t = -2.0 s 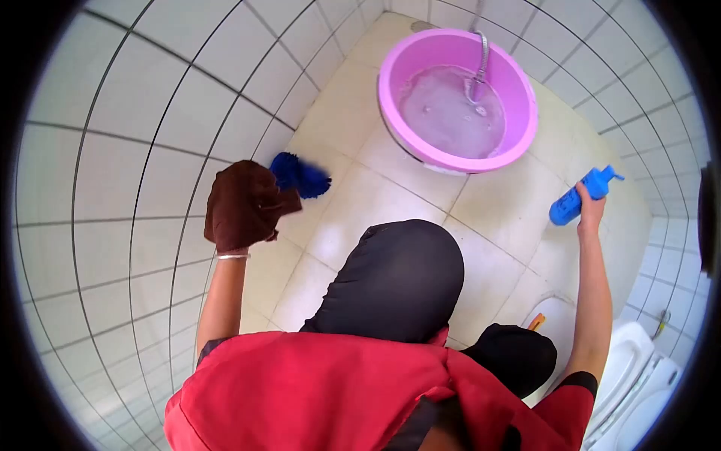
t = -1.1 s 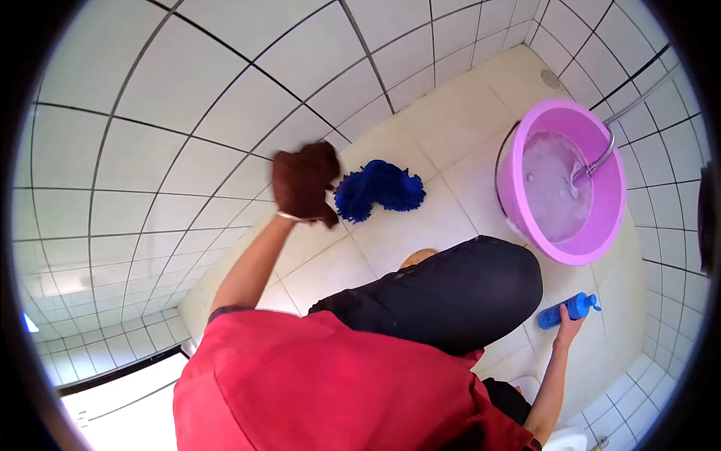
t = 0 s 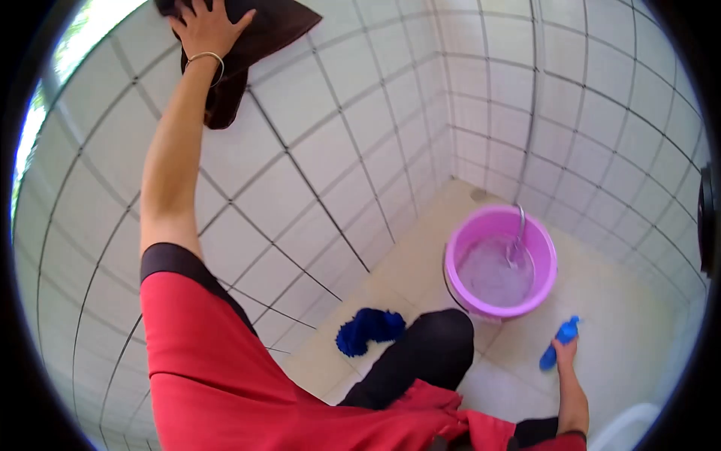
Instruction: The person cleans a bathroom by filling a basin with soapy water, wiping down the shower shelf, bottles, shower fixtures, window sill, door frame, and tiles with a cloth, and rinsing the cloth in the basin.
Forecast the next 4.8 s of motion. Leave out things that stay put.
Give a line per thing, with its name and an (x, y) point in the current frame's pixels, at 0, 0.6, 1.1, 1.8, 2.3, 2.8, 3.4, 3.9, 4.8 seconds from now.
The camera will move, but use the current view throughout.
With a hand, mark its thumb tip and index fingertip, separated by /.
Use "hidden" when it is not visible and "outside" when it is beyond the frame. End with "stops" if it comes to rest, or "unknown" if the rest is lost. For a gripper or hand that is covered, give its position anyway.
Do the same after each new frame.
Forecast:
brown cloth: (254, 39) (365, 274) (345, 298) (390, 316) stops
blue detergent bottle: (559, 343) (563, 346) (573, 334) (570, 340) stops
chrome handheld shower head: (515, 250) (515, 250) (515, 250) (508, 258) (497, 234) (474, 251) (476, 249) (478, 253) (495, 246)
left hand: (250, 17)/outside (359, 275)/(366, 264) (340, 282)/(344, 284) (521, 260)/(514, 255) (513, 216)/(512, 207) (478, 233)/(478, 228) (483, 240)/(482, 239) (494, 233)/(489, 247) (481, 223)/(481, 226)
right hand: (552, 343)/(569, 331) (557, 343)/(574, 335) (565, 332)/(580, 329) (550, 365)/(563, 359) (565, 294)/(565, 287) (541, 297)/(540, 290) (575, 290)/(575, 283) (638, 82)/(634, 79) unknown

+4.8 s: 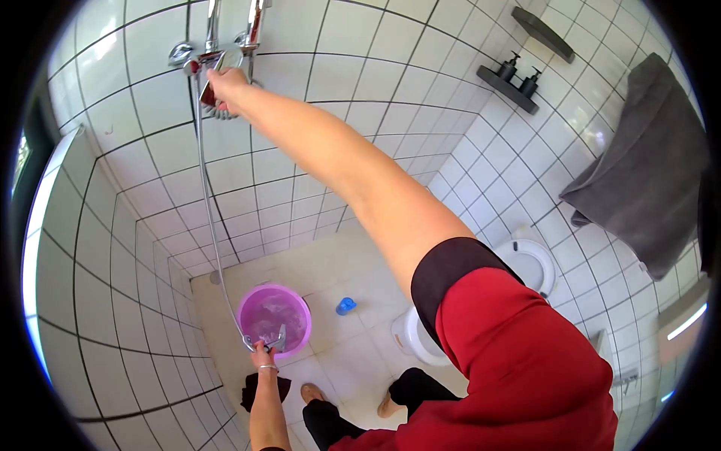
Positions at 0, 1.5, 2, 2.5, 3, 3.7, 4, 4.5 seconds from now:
brown cloth: (257, 391) (257, 391) (257, 391) (257, 391) (257, 391) (265, 386) (265, 388) (280, 350)
chrome handheld shower head: (275, 341) (264, 307) stops
left hand: (260, 340)/(260, 339) (252, 335)/(251, 338) (276, 321)/(278, 325) (322, 286)/(321, 289) (313, 317)/(311, 317) (264, 395)/(260, 398) (260, 397)/(250, 398) (295, 359)/(288, 349)
right hand: (206, 72)/(208, 79) (483, 224)/(482, 221) (514, 77)/(511, 86) (499, 84)/(498, 90) (461, 206)/(451, 192) (404, 299)/(395, 288) (406, 305)/(399, 299) (333, 316)/(332, 321)

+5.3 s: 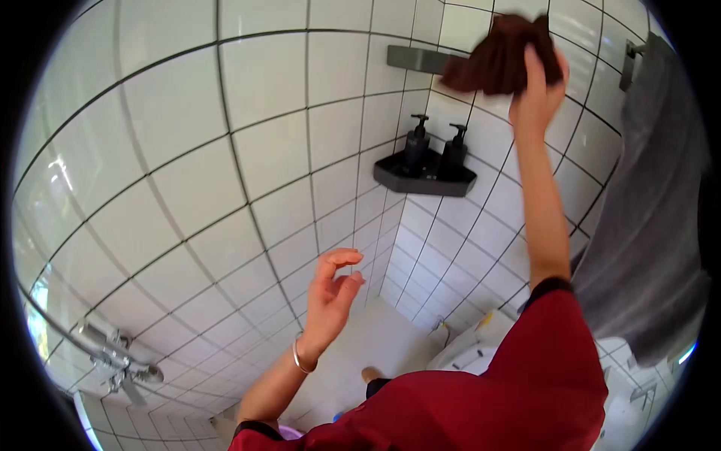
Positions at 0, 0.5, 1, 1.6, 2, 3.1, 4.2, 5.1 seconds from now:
brown cloth: (505, 59) hidden hidden (451, 58) (427, 32) (450, 55) (401, 166) (493, 188)
black pump bottle: (416, 147) (416, 147) (417, 146) (419, 146) (420, 142) (312, 196) (329, 203) (424, 135)
left hand: (360, 278)/(357, 254) (385, 163)/(386, 160) unknown
right hand: (518, 57)/(526, 48) (434, 67)/(427, 64) unknown

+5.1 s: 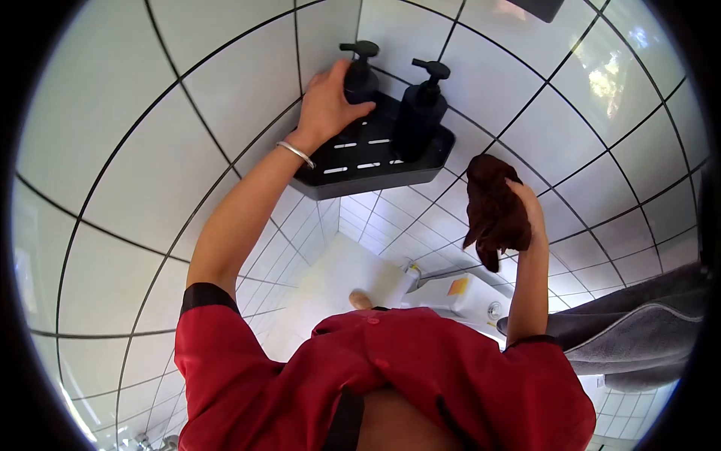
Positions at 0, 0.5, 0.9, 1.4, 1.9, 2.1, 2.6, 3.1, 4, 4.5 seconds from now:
brown cloth: (495, 211) (453, 129) (459, 135) (426, 156) (423, 118) (444, 165) (436, 157) (430, 185) (162, 297) (59, 363)
black pump bottle: (359, 81) (344, 88) (344, 88) (344, 88) (344, 88) (344, 88) (344, 88) (344, 88) hidden hidden
black pump bottle: (419, 115) (420, 102) (357, 93) (304, 101) (311, 107) (301, 116) (306, 119) (306, 119) hidden hidden
left hand: (368, 104)/(349, 64) (426, 128)/(400, 88) (396, 127)/(342, 86) (330, 132)/(286, 97) (337, 133)/(286, 107) (328, 143)/(276, 123) (234, 270)/(215, 258) (220, 307)/(204, 295) (202, 417)/(180, 416) unknown
right hand: (508, 179)/(492, 182) (449, 111)/(452, 96) (440, 109)/(442, 91) (404, 158)/(392, 155) (415, 142)/(415, 136) (428, 153)/(422, 159) (416, 154)/(416, 153) (436, 171)/(432, 145) (161, 290)/(131, 297) unknown

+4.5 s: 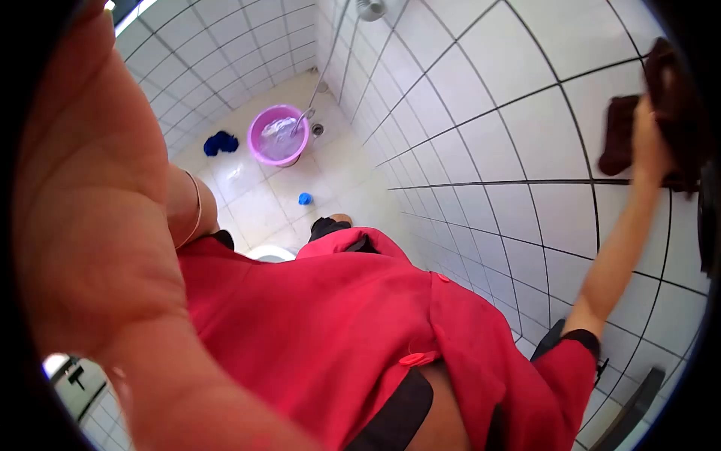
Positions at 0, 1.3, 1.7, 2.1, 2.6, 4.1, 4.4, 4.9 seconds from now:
brown cloth: (653, 118) (338, 8) (285, 54) (256, 171) (265, 181) (181, 68) (194, 44) (171, 37)
chrome handheld shower head: (296, 126) (296, 126) (296, 126) (296, 126) (283, 148) (207, 56) (189, 34) (156, 21)
right hand: (655, 92)/(667, 82) (329, 1)/outside (278, 46)/(285, 42) (284, 128)/(289, 131) (287, 146)/(293, 144) (231, 63)/(237, 62) (212, 54)/(213, 41) (186, 47)/(192, 46)

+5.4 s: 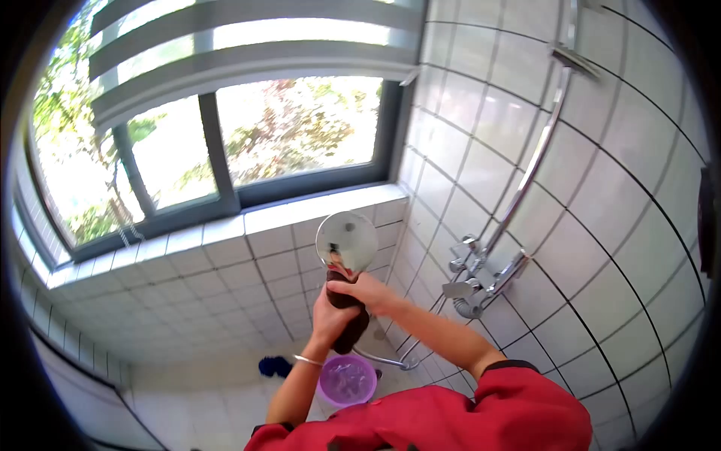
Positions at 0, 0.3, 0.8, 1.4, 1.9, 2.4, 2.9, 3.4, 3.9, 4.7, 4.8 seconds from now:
brown cloth: (347, 313) (370, 293) (400, 261) (489, 177) (547, 91) (548, 102) (389, 313) (327, 213) (169, 236) (194, 153) (179, 147)
chrome handheld shower head: (345, 250) (370, 217) (430, 186) (633, 55) (603, 38) (596, 45) hidden hidden hidden hidden hidden
left hand: (353, 303)/(340, 280) (370, 298)/(359, 264) (411, 285)/(402, 250) (503, 129)/(500, 142) (553, 48)/(551, 55) (547, 63)/(547, 69) (363, 298)/(373, 295) (242, 374)/(244, 368) (160, 343)/(163, 342) (119, 264)/(121, 261) (120, 253)/(122, 248)
right hand: (341, 277)/(338, 271) (362, 244)/(360, 237) (401, 212)/(396, 215) (623, 41)/(621, 46) outside/(599, 11) outside/(564, 0) (416, 173)/(427, 143) (327, 202)/(331, 191) (165, 250)/(164, 237) (205, 164)/(195, 156) (196, 164)/(187, 154)

